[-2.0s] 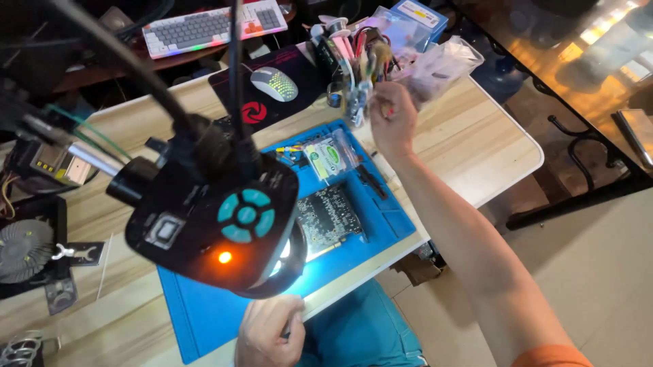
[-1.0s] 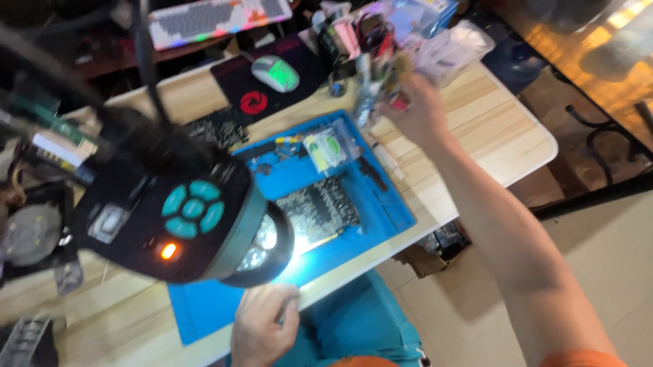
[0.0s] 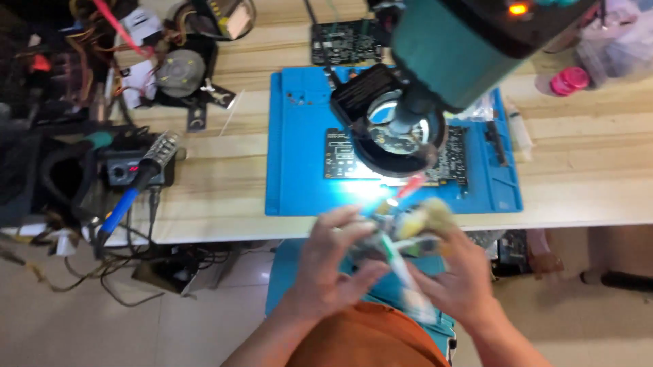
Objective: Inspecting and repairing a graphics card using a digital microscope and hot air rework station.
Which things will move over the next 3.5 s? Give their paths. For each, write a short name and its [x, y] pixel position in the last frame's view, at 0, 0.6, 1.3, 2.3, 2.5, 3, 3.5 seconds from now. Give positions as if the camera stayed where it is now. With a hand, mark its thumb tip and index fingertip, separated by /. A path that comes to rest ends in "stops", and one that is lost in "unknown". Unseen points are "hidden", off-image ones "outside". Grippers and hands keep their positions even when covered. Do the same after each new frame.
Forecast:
clear cup of brushes and tools: [393, 234] [321, 222] [330, 215] [324, 207] [326, 211] [391, 265] [554, 223]
metal tweezers: hidden hidden hidden [251, 154] [230, 141] [256, 158] [295, 196]
left hand: [383, 269]/[370, 227] [304, 249]/[298, 232] [295, 207]/[300, 206] [237, 151]/[239, 151] [180, 122]/[181, 116] [197, 140]/[200, 136] [268, 179]/[271, 176]
right hand: [403, 262]/[414, 233] [324, 238]/[334, 224] [337, 233]/[348, 214] [332, 230]/[336, 202] [338, 235]/[342, 207] [405, 289]/[411, 273] [568, 242]/[578, 232]

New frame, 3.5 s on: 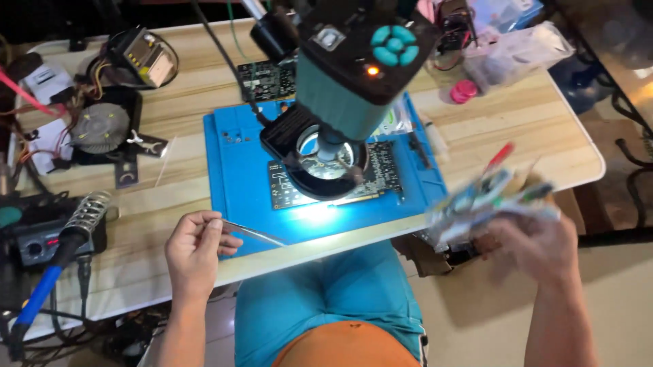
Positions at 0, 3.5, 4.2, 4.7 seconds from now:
metal tweezers: [248, 232] [269, 219] stops
black hot air gun: hidden [303, 306] [515, 243] [462, 173]
left hand: [217, 221]/[220, 217] outside [292, 286]/[290, 264] [241, 215]/[260, 195]
right hand: [493, 223]/[499, 213] [334, 310]/[319, 283] [495, 251]/[528, 228] [401, 188]/[403, 170]

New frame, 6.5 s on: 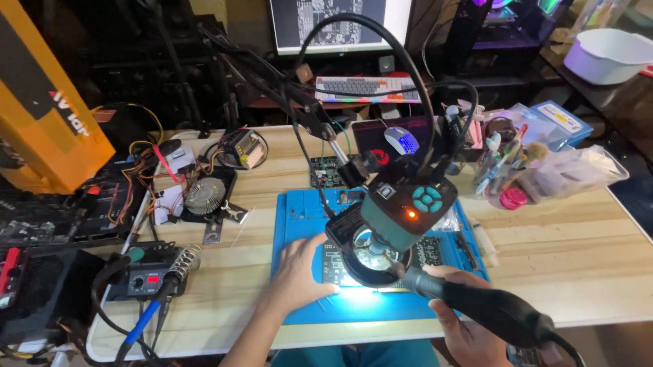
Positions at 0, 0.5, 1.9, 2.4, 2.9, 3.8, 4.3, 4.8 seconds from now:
metal tweezers: [322, 304] [322, 304] [322, 304] [317, 305] [311, 307] [295, 306] hidden hidden
black hot air gun: [490, 308] [511, 321] hidden hidden [479, 326] [486, 308] [474, 303] [473, 303]
left hand: [335, 289]/[323, 235] [330, 292]/[324, 241] [343, 291]/[332, 238] [334, 295]/[321, 238] [304, 306]/[307, 302] [295, 319]/[299, 302] [327, 310]/[326, 297] [315, 303]/[317, 300]
right hand: [436, 301]/[444, 276] [471, 313]/[485, 290] unknown

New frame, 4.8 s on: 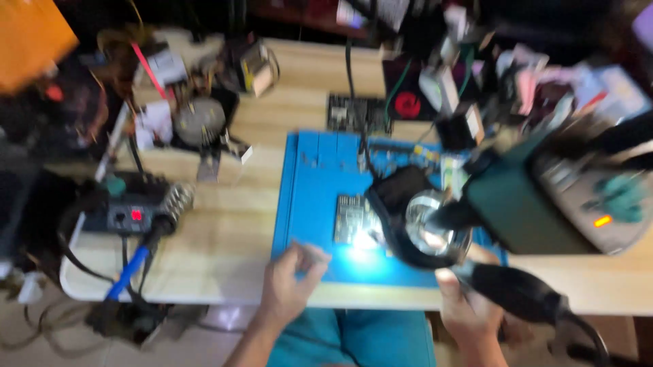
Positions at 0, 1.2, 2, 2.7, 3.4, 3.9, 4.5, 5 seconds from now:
metal tweezers: hidden [320, 216] [343, 196] [336, 201] [300, 227] [306, 226] [303, 232] [305, 234]
left hand: [323, 262]/[325, 258] [326, 238]/[319, 232] [342, 249]/[342, 197] [342, 253]/[337, 195] [302, 238]/[313, 226] [310, 235]/[314, 225] stops
right hand: [445, 273]/[456, 256] [457, 273]/[456, 249] [451, 279]/[472, 292] [435, 268]/[449, 255] [436, 278]/[452, 270] [443, 274]/[465, 261] [444, 273]/[460, 258] [431, 268]/[446, 253]

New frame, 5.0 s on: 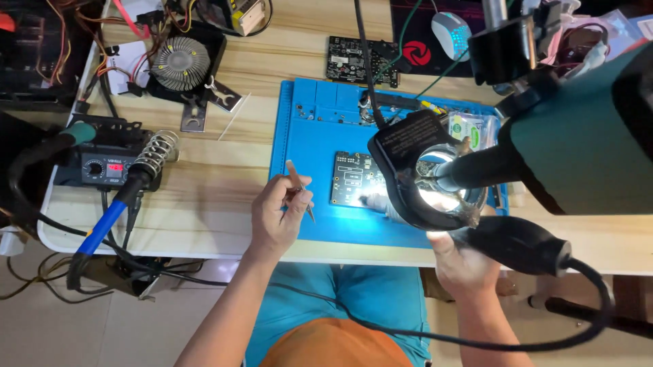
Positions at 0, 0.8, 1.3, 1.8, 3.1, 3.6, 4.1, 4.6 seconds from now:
metal tweezers: [300, 190] [304, 191] [310, 200] [312, 203] [318, 173] hidden hidden hidden
black hot air gun: [505, 242] [523, 261] [522, 259] [526, 246] [507, 246] [517, 252] [531, 252] [511, 244]
left hand: [306, 192]/[308, 183] [309, 194]/[312, 190] [310, 196]/[315, 189] [312, 197]/[311, 197] [320, 174]/[320, 203] [339, 216]/[334, 186] [342, 203]/[337, 170] [341, 204]/[337, 167]
right hand: [433, 228]/[450, 213] [454, 244]/[467, 245] [457, 242]/[474, 223] [464, 221]/[473, 230] [457, 231]/[459, 210] [466, 242]/[457, 211] [472, 241]/[465, 221] [461, 233]/[461, 212]

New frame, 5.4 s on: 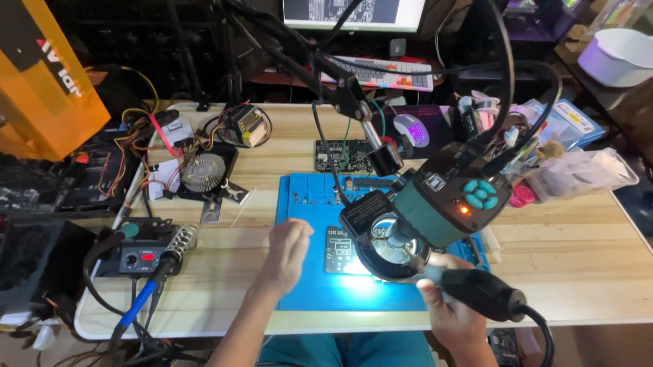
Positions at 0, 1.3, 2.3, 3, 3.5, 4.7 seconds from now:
black hot air gun: [472, 290] [459, 279] [462, 291] [477, 287] [475, 288] [483, 294]
left hand: [304, 236]/[310, 236] [305, 266]/[306, 261] [308, 272]/[310, 264] [308, 273]/[311, 266] [311, 269]/[309, 262] [310, 272]/[316, 266]
right hand: [425, 283]/[427, 271] [401, 273]/[417, 271] [408, 287]/[423, 260] [423, 276]/[434, 269] [409, 273]/[421, 266] [427, 285]/[444, 289]

